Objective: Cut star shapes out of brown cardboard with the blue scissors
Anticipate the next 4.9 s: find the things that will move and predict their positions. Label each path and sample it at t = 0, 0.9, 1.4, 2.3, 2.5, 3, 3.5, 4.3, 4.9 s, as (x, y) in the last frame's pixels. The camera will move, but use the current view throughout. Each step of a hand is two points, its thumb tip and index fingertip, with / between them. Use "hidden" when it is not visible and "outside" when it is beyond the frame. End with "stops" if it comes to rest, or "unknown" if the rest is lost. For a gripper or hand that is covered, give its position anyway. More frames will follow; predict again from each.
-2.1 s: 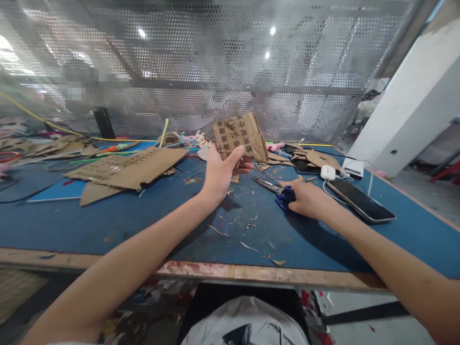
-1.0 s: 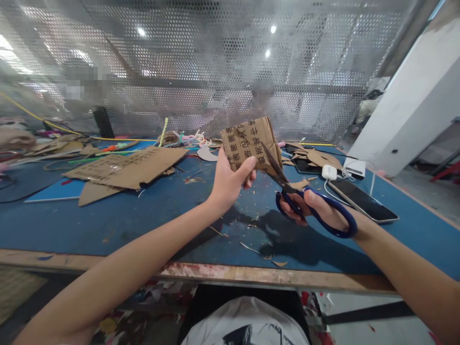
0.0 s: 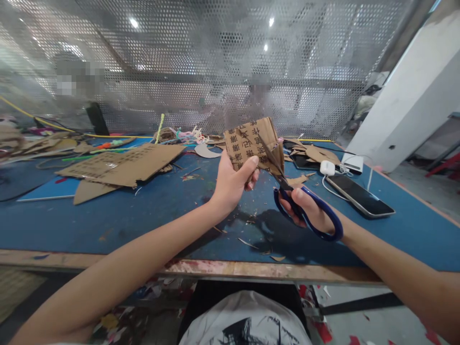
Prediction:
small printed brown cardboard piece: (253, 145) (262, 158) (270, 164) (270, 172) (258, 166) (244, 146) (229, 136) (252, 134) (256, 140)
blue-handled scissors: (285, 191) (277, 199) (277, 199) (277, 199) (277, 199) (273, 200) (284, 183) stops
left hand: (260, 157)/(244, 154) (265, 163)/(250, 158) (273, 167)/(262, 170) (269, 175)/(264, 179) (253, 169)/(248, 171) (245, 157)/(237, 157) (222, 139)/(217, 138) (252, 146)/(247, 151) (255, 150)/(250, 155)

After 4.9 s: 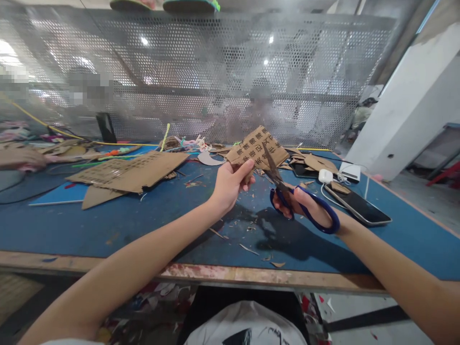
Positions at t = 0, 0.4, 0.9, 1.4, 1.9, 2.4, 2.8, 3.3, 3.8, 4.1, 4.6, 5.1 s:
small printed brown cardboard piece: (258, 150) (263, 153) (270, 161) (271, 160) (271, 163) (270, 163) (273, 164) (273, 165) (244, 146) (278, 178) (275, 184) (269, 188)
blue-handled scissors: (282, 187) (284, 190) (287, 195) (288, 193) (283, 195) (282, 196) (281, 198) (282, 198) (292, 196) (299, 204) stops
left hand: (257, 160)/(252, 164) (263, 167)/(256, 176) (273, 177)/(266, 180) (260, 152)/(253, 158) (265, 163)/(245, 164) (265, 162)/(246, 163) (267, 166)/(249, 161) (269, 166)/(249, 162) (240, 146)/(227, 145) (277, 185)/(266, 178) (284, 199)/(278, 188) (279, 202)/(273, 188)
right hand: (293, 189)/(280, 207) (291, 196)/(285, 210) (293, 205)/(273, 201) (302, 197)/(284, 210) (299, 197)/(278, 210) (298, 196)/(279, 214) (301, 199)/(281, 215) (293, 196)/(280, 215) (286, 196)/(293, 188) (278, 182)/(278, 181) (282, 186)/(279, 187) (288, 177)/(296, 166)

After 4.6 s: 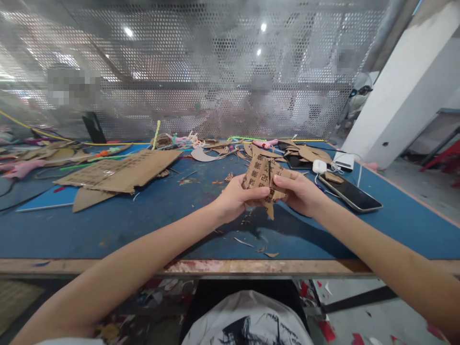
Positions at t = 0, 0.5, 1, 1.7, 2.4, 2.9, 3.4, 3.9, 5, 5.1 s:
small printed brown cardboard piece: (266, 177) (260, 182) (262, 162) (264, 156) (239, 150) (225, 149) (222, 158) (233, 171) (265, 161) (266, 161)
blue-handled scissors: (287, 196) (287, 196) (287, 196) (287, 196) (289, 194) (286, 196) (281, 199) (274, 207) (283, 198) (284, 198)
left hand: (274, 192)/(270, 181) (270, 195)/(265, 182) (249, 163)/(249, 160) (256, 167)/(253, 169) (235, 150)/(228, 154) (215, 131)/(209, 149) (213, 130)/(201, 150) (231, 147)/(217, 161) (256, 169)/(241, 192) (257, 168)/(241, 191)
right hand: (272, 179)/(270, 181) (280, 170)/(288, 159) (272, 174)/(274, 174) (272, 170)/(276, 171) (302, 202)/(301, 192) unknown

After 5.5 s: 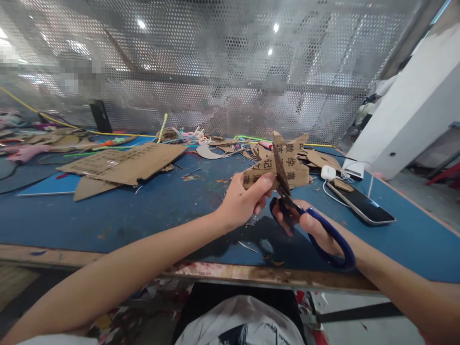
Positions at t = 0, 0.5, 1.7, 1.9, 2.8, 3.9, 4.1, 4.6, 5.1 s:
small printed brown cardboard piece: (282, 165) (287, 164) (275, 199) (277, 199) (282, 190) (288, 203) (288, 200) (246, 148) (239, 139)
left hand: (278, 174)/(264, 196) (283, 173)/(267, 193) (279, 187)/(275, 184) (280, 188)/(276, 187) (255, 176)/(251, 172) (283, 206)/(281, 204) (282, 200)/(277, 197) (247, 161)/(241, 160) (243, 155)/(239, 153)
right hand: (301, 217)/(292, 228) (298, 218)/(299, 227) (276, 197)/(273, 189) (277, 199)/(275, 191) (287, 181)/(293, 179) (283, 216)/(282, 208) (285, 198)/(284, 197) (295, 208)/(295, 200) (293, 205)/(293, 198)

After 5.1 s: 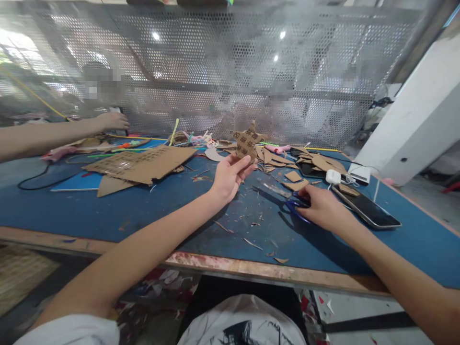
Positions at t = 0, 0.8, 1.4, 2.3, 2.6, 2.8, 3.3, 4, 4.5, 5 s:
small printed brown cardboard piece: (247, 143) (270, 158) (280, 164) (280, 165) (272, 172) (274, 173) (270, 171) (236, 152) (252, 156) (256, 152)
blue-handled scissors: (290, 199) (289, 191) (293, 197) (296, 198) (291, 203) (292, 202) (290, 200) (286, 200) (292, 190) (290, 193)
left hand: (250, 157)/(246, 156) (277, 173)/(265, 178) (284, 182)/(273, 185) (283, 178)/(274, 182) (258, 148)/(252, 158) (262, 160)/(254, 162) (256, 149)/(259, 152) (233, 129)/(238, 156) (257, 157)/(255, 160) (262, 159)/(265, 171)
right hand: (297, 206)/(297, 199) (300, 207)/(282, 204) (306, 212)/(292, 215) (303, 209)/(306, 221) (300, 212)/(305, 223) (303, 210)/(299, 225) (301, 213)/(288, 217) (285, 219)/(284, 214) (290, 200)/(287, 204) (292, 203)/(286, 208)

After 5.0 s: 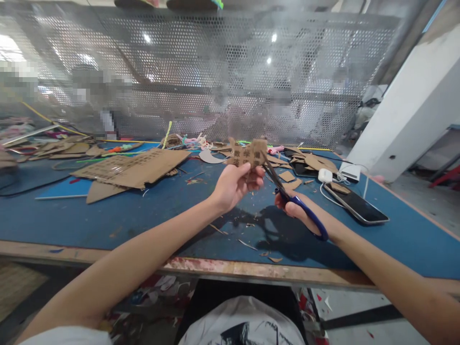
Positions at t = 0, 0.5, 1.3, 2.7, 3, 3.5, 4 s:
small printed brown cardboard piece: (249, 154) (258, 162) (258, 162) (265, 168) (260, 161) (266, 177) (272, 198)
blue-handled scissors: (283, 194) (283, 195) (284, 195) (284, 197) (285, 195) (268, 208) (271, 212)
left hand: (255, 161)/(258, 173) (261, 171)/(251, 191) (263, 169)/(252, 194) (272, 178)/(257, 203) (259, 160)/(255, 171) (271, 180)/(262, 185) (279, 199)/(275, 196)
right hand: (285, 204)/(280, 209) (290, 211)/(280, 212) (289, 211)/(282, 212) (284, 207)/(290, 218) (271, 200)/(283, 206) (273, 210)/(270, 191) (279, 202)/(277, 204)

